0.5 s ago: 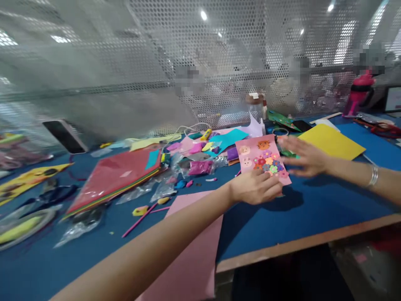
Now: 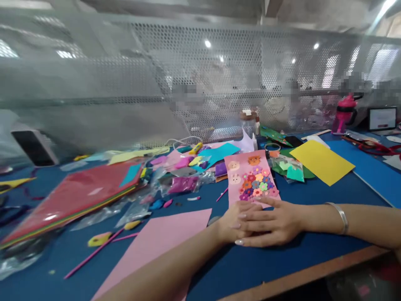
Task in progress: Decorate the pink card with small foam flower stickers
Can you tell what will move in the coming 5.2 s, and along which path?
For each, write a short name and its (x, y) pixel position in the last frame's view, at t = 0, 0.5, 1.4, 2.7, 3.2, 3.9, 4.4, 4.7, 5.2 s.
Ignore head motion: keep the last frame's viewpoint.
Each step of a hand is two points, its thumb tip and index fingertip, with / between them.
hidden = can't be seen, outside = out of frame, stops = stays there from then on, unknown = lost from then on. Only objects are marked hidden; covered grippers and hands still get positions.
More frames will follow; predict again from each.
right hand: (259, 241)/(241, 248) (265, 241)/(244, 238) (263, 201)/(255, 197) (257, 209)/(270, 211) (256, 208)/(264, 214) (259, 190)/(267, 200) (264, 183)/(267, 191) (264, 184)/(261, 188) (264, 181)/(269, 191)

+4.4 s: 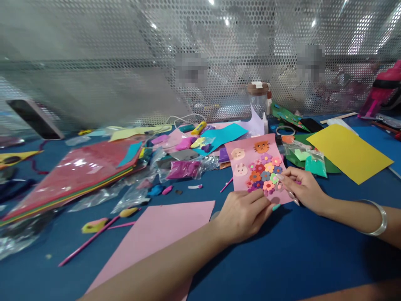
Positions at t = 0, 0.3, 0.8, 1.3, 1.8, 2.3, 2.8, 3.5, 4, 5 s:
left hand: (273, 206)/(268, 208) (269, 200)/(269, 199) (272, 202)/(275, 198) (273, 211)/(279, 203) (270, 210)/(276, 200) (268, 211)/(278, 201) (271, 212)/(278, 201) (272, 214)/(280, 202) (273, 215)/(280, 205) (275, 217)/(280, 210)
right hand: (279, 177)/(282, 185) (279, 177)/(274, 180) (280, 174)/(285, 186) (281, 181)/(293, 195) (280, 184)/(294, 197) (280, 185)/(292, 200) stops

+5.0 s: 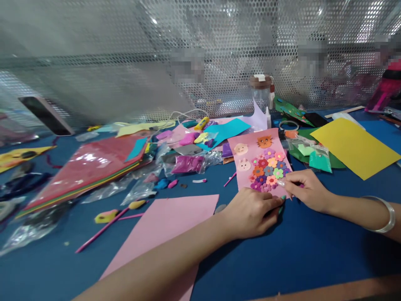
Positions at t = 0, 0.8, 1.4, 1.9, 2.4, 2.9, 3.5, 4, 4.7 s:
left hand: (278, 211)/(283, 204) (277, 212)/(282, 205) (277, 212)/(282, 205) (276, 212)/(282, 205) (269, 209)/(282, 201) (270, 202)/(285, 197) (269, 203)/(283, 200) (276, 206)/(282, 205) (276, 207)/(281, 204)
right hand: (283, 183)/(295, 197) (282, 187)/(296, 200) (282, 190)/(298, 200) (280, 193)/(297, 204) (279, 193)/(297, 203) (282, 191)/(297, 203) stops

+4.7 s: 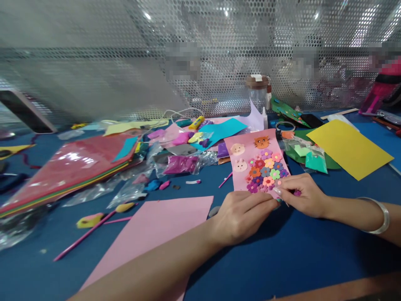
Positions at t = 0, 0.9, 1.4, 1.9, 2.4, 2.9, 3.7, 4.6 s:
left hand: (272, 208)/(277, 205) (269, 209)/(281, 206) (271, 209)/(278, 206) (270, 211)/(276, 210) (269, 211)/(276, 211) (270, 211)/(279, 207) (278, 214)/(277, 212) (276, 214)/(277, 213)

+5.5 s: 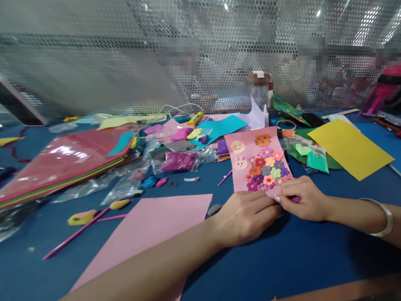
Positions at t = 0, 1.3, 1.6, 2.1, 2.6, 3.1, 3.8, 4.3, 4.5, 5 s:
left hand: (278, 212)/(276, 213) (275, 211)/(273, 217) stops

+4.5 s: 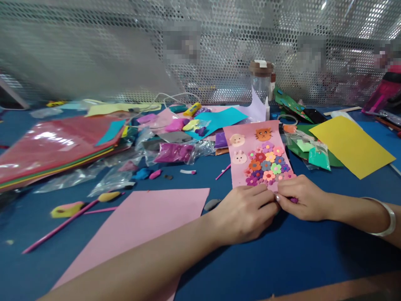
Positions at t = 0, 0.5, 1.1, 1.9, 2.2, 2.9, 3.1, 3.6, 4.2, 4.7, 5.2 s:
left hand: (274, 209)/(269, 213) (275, 210)/(272, 215) (270, 197)/(277, 194) (271, 196)/(274, 196) (270, 192)/(272, 193) (266, 184)/(270, 188) (267, 184)/(269, 186) (265, 190)/(271, 187) (268, 198)/(278, 193) (268, 198)/(277, 193) (270, 200)/(276, 197)
right hand: (276, 198)/(285, 209) (277, 199)/(287, 210) (279, 203)/(292, 213) (286, 190)/(306, 203) (288, 175)/(307, 184) (286, 176)/(307, 186) stops

